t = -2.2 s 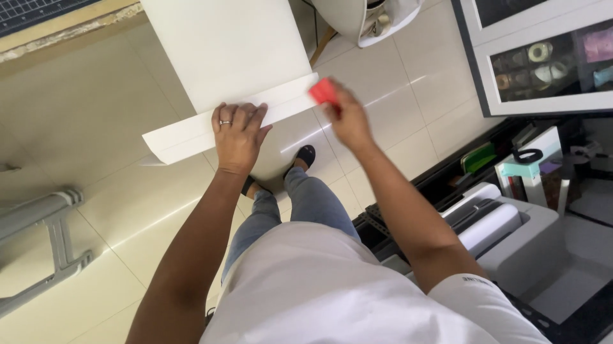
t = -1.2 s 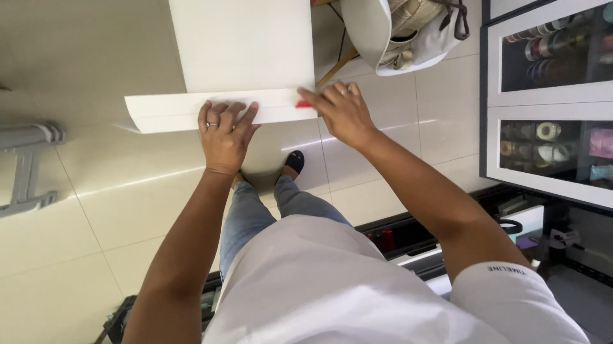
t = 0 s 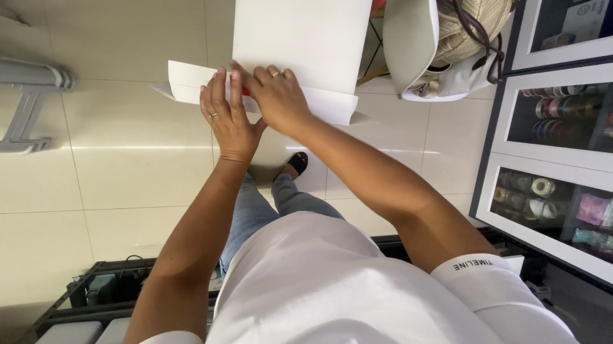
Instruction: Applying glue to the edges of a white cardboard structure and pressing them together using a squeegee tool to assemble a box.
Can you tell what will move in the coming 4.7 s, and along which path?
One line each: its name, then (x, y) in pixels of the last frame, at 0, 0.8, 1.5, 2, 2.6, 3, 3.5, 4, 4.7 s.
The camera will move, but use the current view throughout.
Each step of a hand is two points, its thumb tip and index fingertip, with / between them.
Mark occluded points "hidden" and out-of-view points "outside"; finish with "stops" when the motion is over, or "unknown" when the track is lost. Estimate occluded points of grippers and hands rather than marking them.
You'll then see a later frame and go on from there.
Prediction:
white cardboard box structure: (261, 94) (264, 96) (263, 88) (259, 94) (251, 95) (289, 104) (293, 112) (289, 113) (288, 115)
red squeegee: (248, 90) (327, 25) (327, 25) (328, 17) (287, 113) (307, 109) (236, 104) (257, 112) (253, 101)
left hand: (276, 101)/(236, 74) (280, 115)/(279, 100) (275, 108)/(278, 95) (276, 111)/(287, 100) (239, 114)/(161, 91) (280, 120)/(203, 97) (287, 121)/(213, 97) stops
right hand: (252, 94)/(240, 80) (397, 129)/(394, 125) (282, 141)/(279, 146) (320, 31)/(331, 2) (286, 114)/(274, 109) (304, 109)/(301, 105) (231, 101)/(229, 101) (247, 105)/(246, 111) (244, 86)/(238, 107)

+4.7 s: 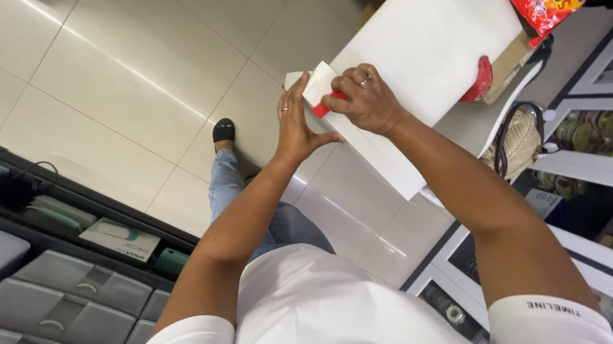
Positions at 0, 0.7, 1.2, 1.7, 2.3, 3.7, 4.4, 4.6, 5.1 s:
white cardboard box structure: (362, 137) (358, 137) (363, 134) (368, 138) (372, 124) (346, 154) (348, 135) (360, 126) (394, 124)
red squeegee: (329, 103) (321, 107) (320, 82) (311, 99) (426, 64) stops
left hand: (347, 140)/(305, 77) (347, 145)/(298, 75) (340, 140)/(295, 81) (326, 122)/(293, 80) (356, 137)/(368, 129) (356, 154)/(362, 117) (272, 122)/(290, 120) (325, 105)/(358, 118) (436, 107)/(374, 107)
right hand: (344, 86)/(327, 100) (327, 102)/(323, 100) (327, 88)/(328, 82) (326, 100)/(321, 100) (433, 149)/(432, 148) (350, 209)/(361, 198) (375, 172)/(389, 113) (363, 148)/(367, 97) (523, 25)/(539, 8)

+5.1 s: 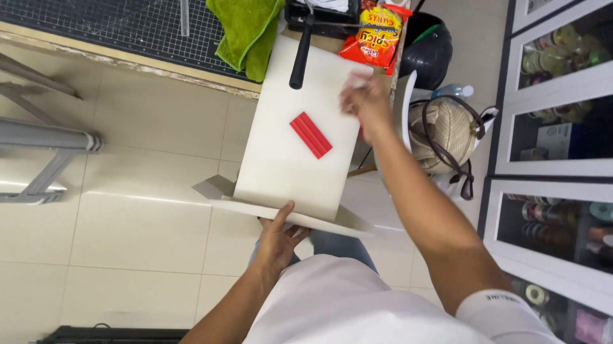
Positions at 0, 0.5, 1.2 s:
white cardboard box structure: (283, 215) (296, 212) (300, 210)
thin dark glue brush: (352, 26) (352, 26) outside
left hand: (294, 197)/(272, 201) (331, 198)/(292, 198) (329, 203)/(293, 201)
right hand: (347, 89)/(351, 72) outside/(375, 5) outside

